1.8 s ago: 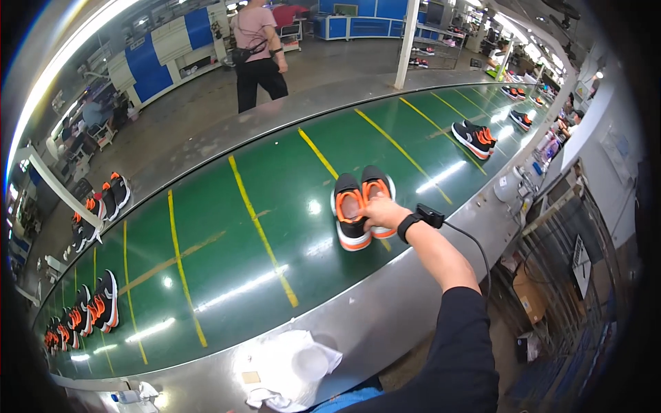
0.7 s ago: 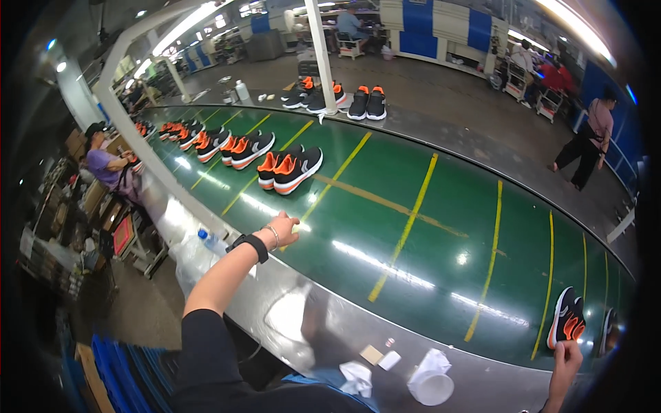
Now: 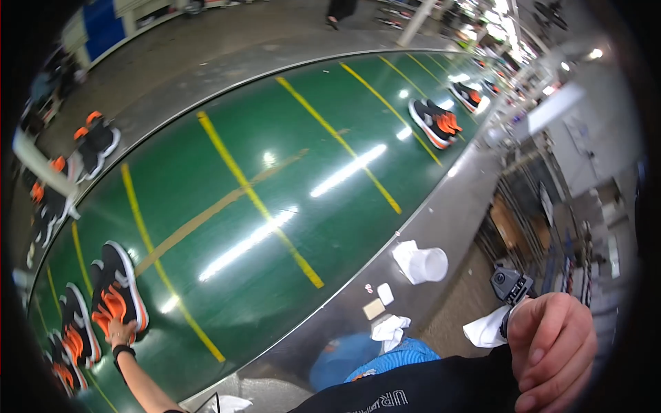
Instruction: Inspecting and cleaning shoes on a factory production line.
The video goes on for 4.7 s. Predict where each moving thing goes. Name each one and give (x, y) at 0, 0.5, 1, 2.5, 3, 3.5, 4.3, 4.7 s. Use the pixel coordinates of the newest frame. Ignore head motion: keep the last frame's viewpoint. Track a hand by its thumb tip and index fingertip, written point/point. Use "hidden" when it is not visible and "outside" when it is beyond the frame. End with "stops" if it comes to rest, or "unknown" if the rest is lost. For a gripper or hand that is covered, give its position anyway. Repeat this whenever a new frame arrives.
black and orange sneaker: (103, 294) (122, 300) (258, 373) (310, 366) (307, 372) (281, 378) (291, 392) outside
black and orange sneaker: (124, 287) (147, 297) (283, 350) (352, 332) (347, 336) (322, 364) stops
white cleaning rag: (389, 329) (389, 329) (384, 319) (404, 306) (404, 306) (404, 306) (417, 331) (369, 412)
left hand: (134, 321)/(118, 311) (153, 315)/(135, 320) (301, 390)/(274, 394) (316, 383)/(311, 370) (314, 386)/(312, 375) (295, 394)/(283, 387) (340, 401)/(326, 401) outside

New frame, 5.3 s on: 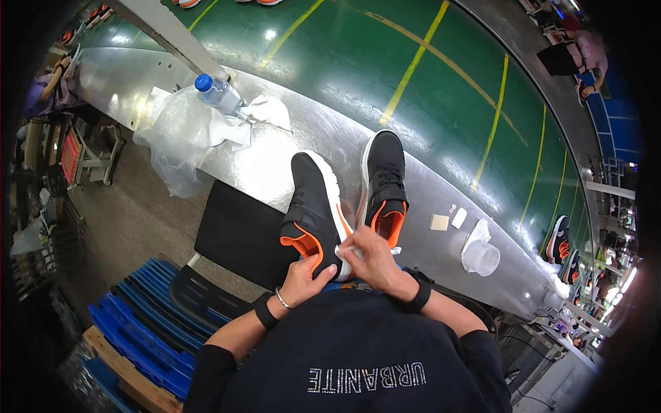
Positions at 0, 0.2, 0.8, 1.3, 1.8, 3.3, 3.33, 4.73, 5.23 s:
black and orange sneaker: (316, 212) (314, 212) (314, 217) (309, 220) (308, 218) (334, 163) (334, 163) (345, 172) (342, 174)
black and orange sneaker: (384, 188) (384, 188) (384, 188) (384, 188) (384, 188) (378, 188) (378, 188) (411, 194) (420, 205)
white cleaning rag: (345, 254) (344, 254) (326, 170) (314, 164) (305, 161) (475, 261) stops
left hand: (335, 269)/(329, 261) (333, 271)/(327, 264) (326, 272)/(324, 265) (321, 275)/(319, 272) (319, 274)/(316, 270) (343, 243)/(352, 217) (348, 250)/(361, 223) (318, 206)/(330, 193) (319, 199)/(328, 181)
right hand: (343, 249)/(348, 245) (343, 250)/(348, 246) (324, 170)/(326, 168) (320, 169)/(320, 168) (312, 167)/(311, 168) (377, 223)/(381, 212) (376, 223)/(380, 212) (410, 229)/(404, 210) (414, 240)/(421, 211)

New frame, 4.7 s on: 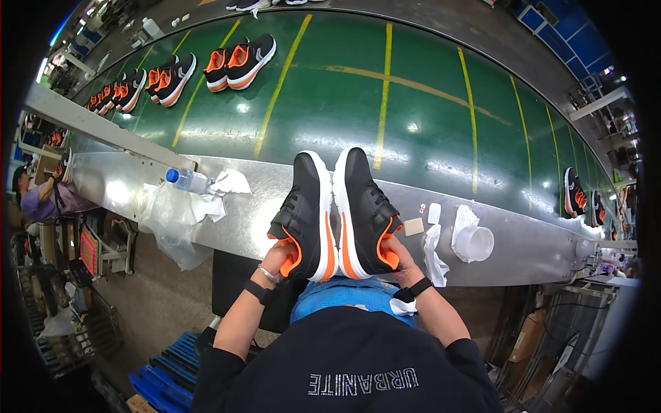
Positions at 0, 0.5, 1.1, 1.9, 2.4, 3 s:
black and orange sneaker: (308, 215) (309, 217) (293, 213) (298, 220) (300, 220) (292, 210)
black and orange sneaker: (367, 213) (379, 219) (365, 215) (349, 213) (349, 213) (360, 203)
left hand: (293, 251)/(302, 237) (296, 245)/(298, 227) (279, 245)/(264, 210) (276, 226)/(276, 222) (277, 222)/(278, 215) (267, 202)/(284, 205)
right hand: (381, 245)/(373, 230) (388, 254)/(390, 225) (385, 255)/(393, 219) (374, 223)/(377, 208) (371, 215)/(370, 205) (388, 193)/(374, 196)

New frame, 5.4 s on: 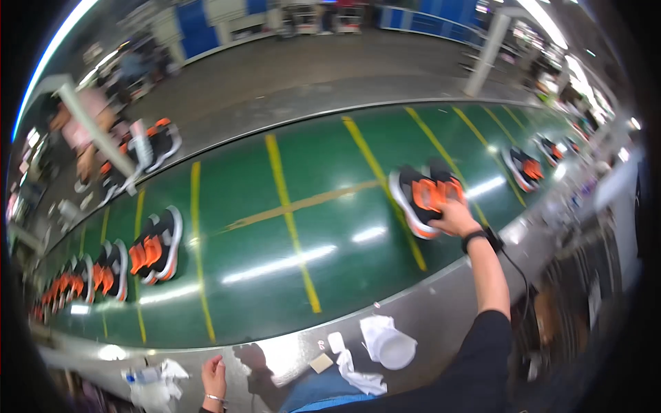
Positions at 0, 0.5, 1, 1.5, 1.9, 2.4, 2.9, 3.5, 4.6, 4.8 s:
black and orange sneaker: (415, 201) (442, 220) stops
black and orange sneaker: (447, 191) (464, 216) stops
black and orange sneaker: (146, 246) (158, 250) (167, 243) (238, 351) (257, 361) (259, 362) (256, 361) (250, 365) (250, 370) (253, 366)
black and orange sneaker: (165, 244) (181, 244) (193, 242) (278, 356) (288, 356) (296, 360) (293, 357) (295, 361) (279, 365) (285, 361)
left hand: (220, 363)/(220, 358) (177, 295)/(170, 271) (183, 271)/(174, 259) (271, 406)/(265, 395) (244, 389)/(230, 370) (247, 391)/(251, 380) (239, 382)/(249, 377) (234, 390)/(230, 374) (239, 395)/(216, 377) (230, 385)/(227, 373)
right hand: (432, 224)/(435, 209) (510, 254)/(515, 235) outside (294, 393)/(303, 374) (292, 382)/(302, 362) (305, 384)/(298, 374) (304, 385)/(296, 372) (305, 386)/(301, 360) (292, 389)/(295, 361) (292, 376)/(294, 356)

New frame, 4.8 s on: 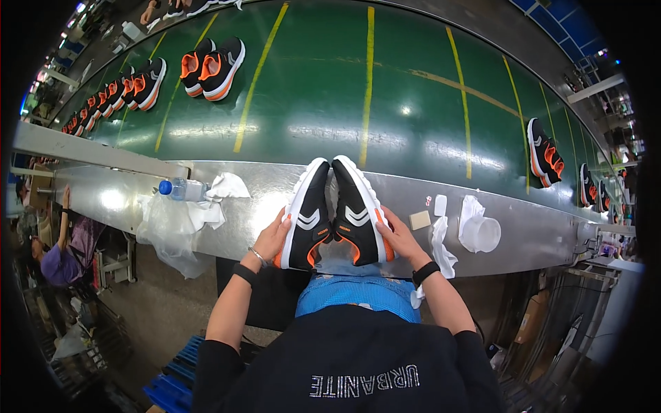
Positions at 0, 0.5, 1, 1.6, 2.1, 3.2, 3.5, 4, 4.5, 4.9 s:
black and orange sneaker: (307, 214) (303, 215) (299, 216) (297, 195) (299, 185) (302, 193) (325, 201) (312, 197) (406, 115) (422, 109)
black and orange sneaker: (360, 211) (366, 221) (366, 212) (367, 197) (362, 186) (392, 190) (372, 195) (372, 194) (448, 127) (484, 137)
right hand: (376, 225)/(380, 205) (393, 217)/(381, 223) (394, 210)/(379, 217) (398, 192)/(375, 192) (382, 188)/(359, 181) (401, 206)/(369, 202) (392, 212)/(377, 208) (348, 257)/(337, 236) (426, 149)/(421, 141) (435, 235)/(445, 225)

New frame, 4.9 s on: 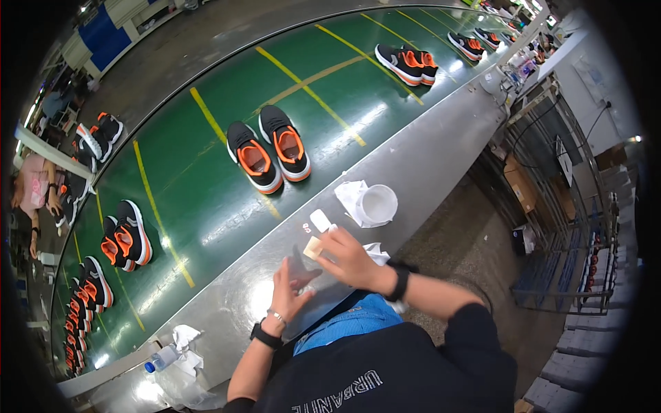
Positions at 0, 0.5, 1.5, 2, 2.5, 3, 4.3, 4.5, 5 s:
black and orange sneaker: (117, 244) (117, 244) (117, 244) (117, 244) (117, 244) (145, 227) (295, 265) (306, 257) (277, 298)
black and orange sneaker: (134, 232) (134, 232) (134, 232) (134, 232) (134, 232) (167, 214) (322, 243) (350, 223) (308, 264)
white cleaning rag: (376, 253) (368, 254) (406, 213) (417, 202) (428, 190) stops
translucent plastic cup: (377, 204) (374, 211) (408, 180) (417, 167) (429, 162) stops
white folded cloth: (351, 195) (348, 196) (385, 166) (390, 156) (405, 153) stops
beige rubber eraser block: (313, 248) (313, 248) (313, 248) (313, 248) (313, 248) (313, 248) (347, 229) (354, 228) (368, 228)
left hand: (313, 293)/(282, 258) (344, 247)/(337, 207) (390, 207)/(378, 179) (403, 196)/(389, 166) (240, 219)/(222, 198) (174, 247)/(163, 233) (294, 292)/(280, 280) (305, 284)/(299, 272) (264, 319)/(274, 308)
right hand: (322, 260)/(319, 247) (373, 240)/(393, 209) (402, 204)/(416, 181) (415, 194)/(423, 174) (415, 210)/(421, 218) (349, 247)/(356, 253) (344, 254)/(337, 231) (372, 232)/(367, 210) (331, 259)/(320, 264)

